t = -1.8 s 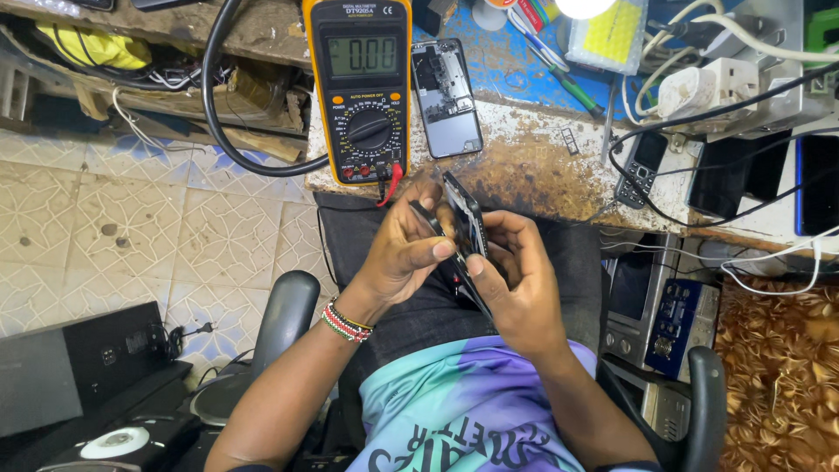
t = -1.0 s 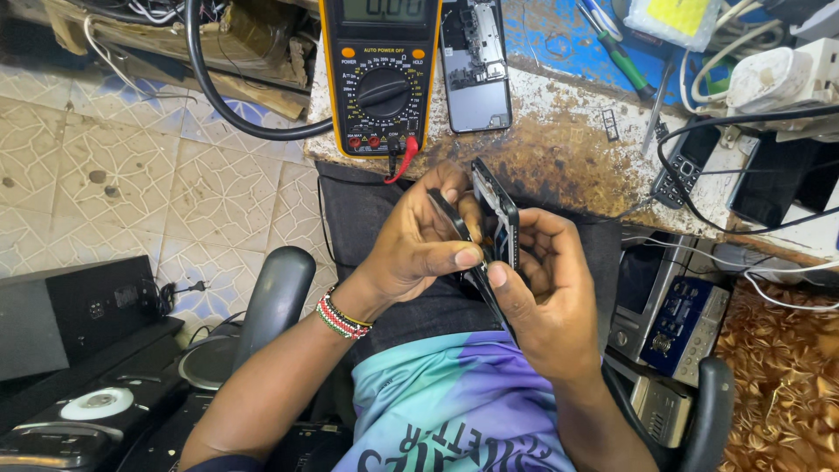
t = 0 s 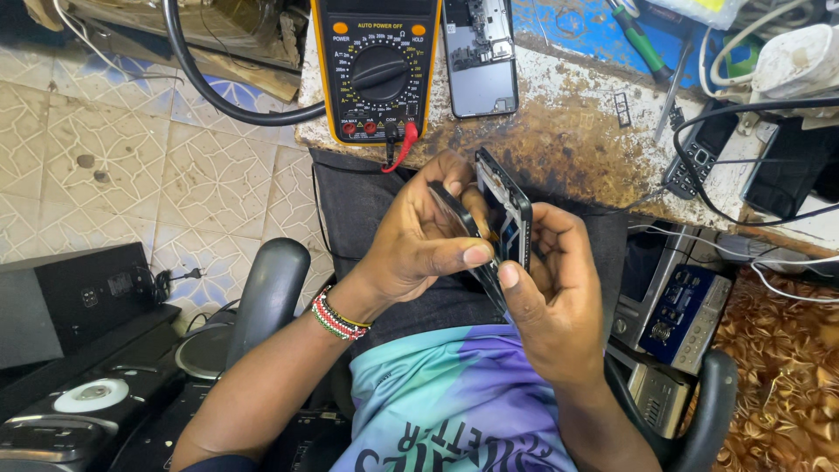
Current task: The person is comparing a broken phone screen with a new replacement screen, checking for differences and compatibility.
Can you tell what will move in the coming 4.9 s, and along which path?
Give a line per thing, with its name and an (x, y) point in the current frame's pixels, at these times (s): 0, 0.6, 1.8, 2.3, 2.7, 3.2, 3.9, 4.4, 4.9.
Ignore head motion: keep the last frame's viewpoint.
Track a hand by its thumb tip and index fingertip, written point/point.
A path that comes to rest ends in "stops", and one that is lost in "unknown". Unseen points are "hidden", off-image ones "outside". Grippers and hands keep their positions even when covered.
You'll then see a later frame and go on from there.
opened phone body with exposed circuitry: (473, 249) (472, 254) (454, 278) stops
black phone screen panel: (506, 218) (505, 222) (483, 259) stops
left hand: (490, 260)/(453, 197) (488, 266)/(452, 201) (458, 324)/(445, 231) stops
right hand: (512, 274)/(531, 220) (510, 277)/(532, 221) (480, 321)/(519, 256) stops

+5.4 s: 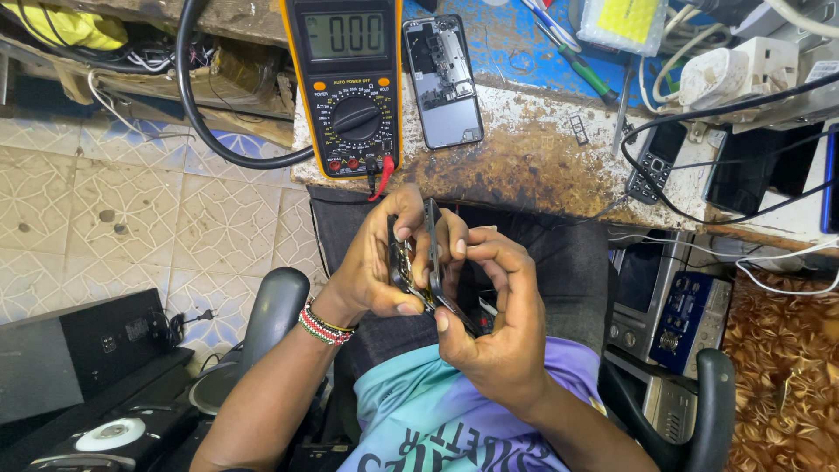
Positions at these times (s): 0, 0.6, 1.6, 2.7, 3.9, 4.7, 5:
opened phone body with exposed circuitry: (413, 282) (413, 282) (412, 281) (398, 289) (426, 264) (418, 270) (407, 280)
black phone screen panel: (437, 265) (436, 265) (439, 266) (439, 281) (457, 252) (451, 262) (438, 273)
left hand: (417, 318)/(405, 242) (416, 318)/(403, 242) (419, 316)/(404, 245) (405, 337)/(397, 255) (435, 291)/(414, 233) (429, 306)/(409, 239) (421, 323)/(404, 252)
right hand: (439, 319)/(472, 261) (440, 317)/(472, 261) (441, 315)/(471, 260) (426, 331)/(467, 277) (454, 300)/(478, 250) (448, 308)/(473, 256) (438, 320)/(471, 266)

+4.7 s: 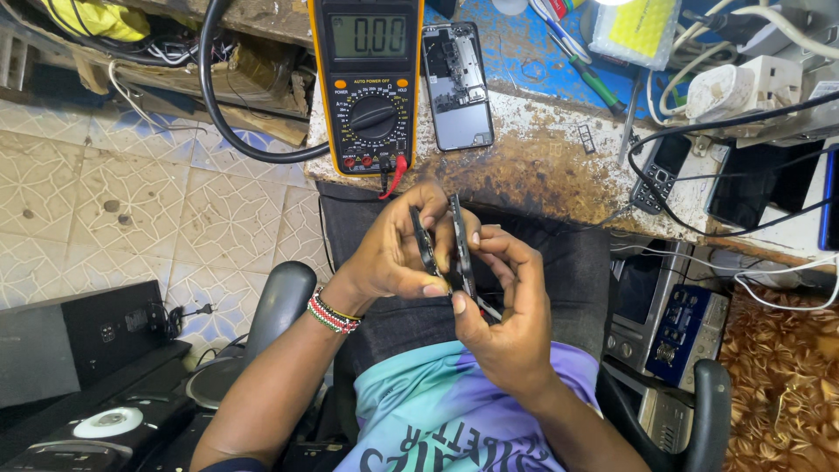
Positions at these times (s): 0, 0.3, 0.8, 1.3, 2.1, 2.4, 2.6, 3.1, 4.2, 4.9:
opened phone body with exposed circuitry: (431, 264) (421, 273) (413, 278) stops
black phone screen panel: (464, 257) (451, 267) stops
left hand: (442, 297)/(424, 234) (435, 313)/(419, 245) (425, 328)/(415, 251) stops
right hand: (458, 302)/(485, 253) (449, 313)/(483, 262) (440, 324)/(479, 271) stops

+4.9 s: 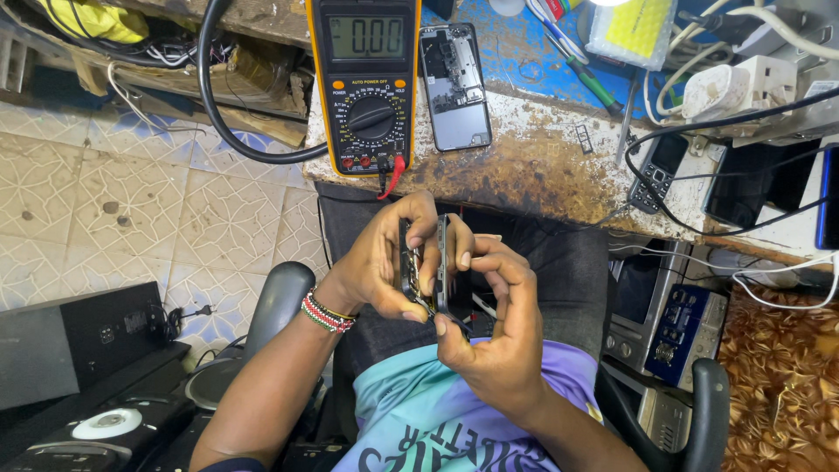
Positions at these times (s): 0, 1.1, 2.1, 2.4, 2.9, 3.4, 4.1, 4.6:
right hand: (439, 322)/(478, 271) (441, 323)/(476, 272) (439, 322)/(475, 270) (439, 322)/(475, 271) (441, 322)/(477, 270) (443, 322)/(478, 270) (446, 320)/(480, 269) (459, 329)/(489, 256)

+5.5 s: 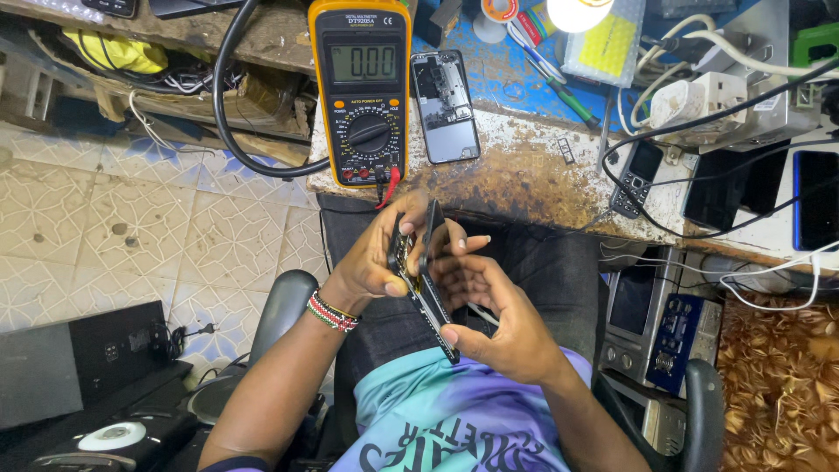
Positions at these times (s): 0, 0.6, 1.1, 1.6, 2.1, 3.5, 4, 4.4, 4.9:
opened phone body with exposed circuitry: (416, 290) (427, 280) (442, 272) (441, 264) (438, 253) (419, 242) (419, 245) (421, 248) (429, 259)
black phone screen panel: (434, 273) (448, 263) (463, 252) (453, 244) (451, 242) (434, 239) (437, 231) (443, 229) (450, 235)
left hand: (399, 309)/(404, 236) (412, 279)/(425, 220) (431, 249)/(429, 200) (441, 223)/(426, 182) (423, 211)/(466, 204) (426, 193)/(436, 195) (433, 200)/(426, 193) (432, 197)/(426, 198) (408, 195)/(437, 191)
right hand: (437, 347)/(444, 269) (449, 328)/(451, 273) (465, 305)/(452, 265) (447, 305)/(445, 265) (445, 292)/(458, 253) (431, 278)/(459, 229) (439, 261)/(427, 242) (452, 258)/(433, 238) (439, 256)/(441, 226)

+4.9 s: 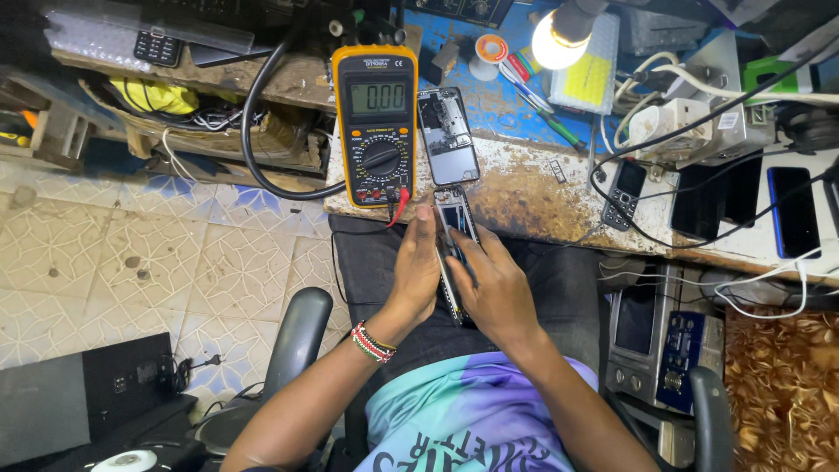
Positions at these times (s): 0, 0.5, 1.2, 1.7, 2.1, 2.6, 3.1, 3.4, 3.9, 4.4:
opened phone body with exposed circuitry: (442, 266) (454, 271) (455, 269) (454, 269) (447, 264) (440, 257) (429, 249) (417, 252) (420, 266) (421, 266)
black phone screen panel: (460, 244) (468, 245) (473, 245) (470, 245) (470, 248) (457, 247) (448, 234) (435, 237) stops
left hand: (423, 208)/(447, 207) (441, 219)/(458, 216) (444, 223)/(463, 219) (442, 221)/(458, 228) (482, 234)/(465, 226) (465, 229)/(457, 215) (443, 215)/(454, 193) (414, 205)/(445, 191) (395, 202)/(448, 186) (384, 200)/(452, 187)
right hand: (450, 264)/(452, 237) (457, 256)/(458, 245) (468, 251)/(462, 239) (473, 251)/(453, 233) (470, 261)/(485, 196) (465, 302)/(483, 246) (445, 291)/(459, 263) (430, 298)/(468, 259) (425, 299)/(474, 251) (435, 302)/(472, 260)

